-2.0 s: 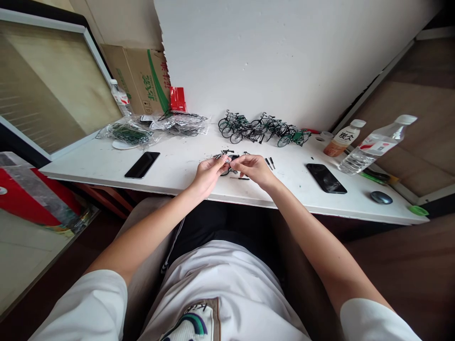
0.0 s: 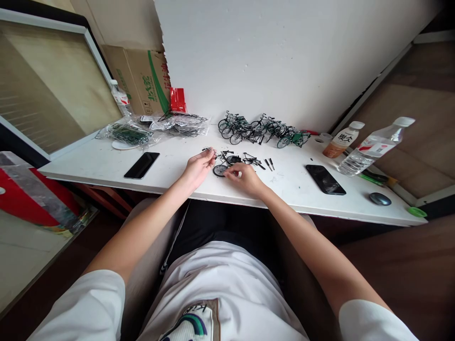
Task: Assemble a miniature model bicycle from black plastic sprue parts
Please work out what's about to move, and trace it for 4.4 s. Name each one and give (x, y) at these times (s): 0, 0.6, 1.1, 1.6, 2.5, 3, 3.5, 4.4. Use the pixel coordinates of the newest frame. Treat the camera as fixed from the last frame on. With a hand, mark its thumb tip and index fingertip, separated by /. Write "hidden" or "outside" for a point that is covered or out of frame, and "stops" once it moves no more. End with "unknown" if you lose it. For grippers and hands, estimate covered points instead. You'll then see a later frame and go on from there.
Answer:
small model bicycle part assembly: (211, 153) (214, 157) (217, 158) (223, 160) (232, 168) (232, 168) (232, 170) (233, 173)
left hand: (216, 151)/(212, 150) (218, 156)/(215, 154) (221, 157)/(218, 156) (227, 162)/(225, 159) (235, 169)/(230, 165) (237, 172)/(229, 167) (236, 174)/(229, 170) (237, 176)/(228, 173)
right hand: (225, 173)/(224, 175) (219, 178)/(219, 179) (224, 178)/(225, 178) (239, 160)/(239, 164) (234, 162)/(234, 165) (233, 165)/(235, 168) (231, 171)/(233, 173) (228, 174)/(233, 176)

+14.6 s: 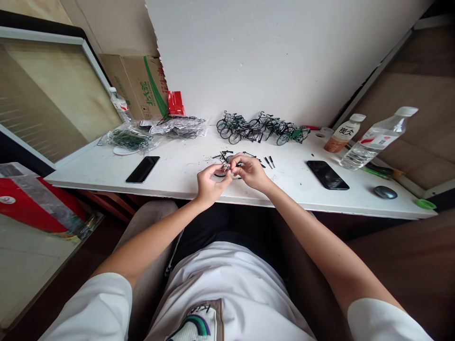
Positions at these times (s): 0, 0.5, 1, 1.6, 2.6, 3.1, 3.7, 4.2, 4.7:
small black screwdriver: hidden hidden hidden (241, 178) (241, 178) (243, 177) (246, 156) (237, 156) (237, 157)
left hand: (230, 173)/(230, 167) (232, 172)/(229, 167) (232, 172)/(229, 168) (231, 173)/(230, 168) (230, 173)/(229, 168) (227, 165)/(221, 165) (224, 164)/(221, 166) (228, 166)/(226, 169) (228, 166)/(225, 169)
right hand: (231, 171)/(232, 170) (230, 168)/(232, 171) (229, 171)/(232, 170) (230, 171)/(232, 168) (230, 170)/(232, 167) (244, 178)/(241, 178) (240, 156)/(241, 158) (235, 158)/(234, 160) (233, 160)/(232, 163)

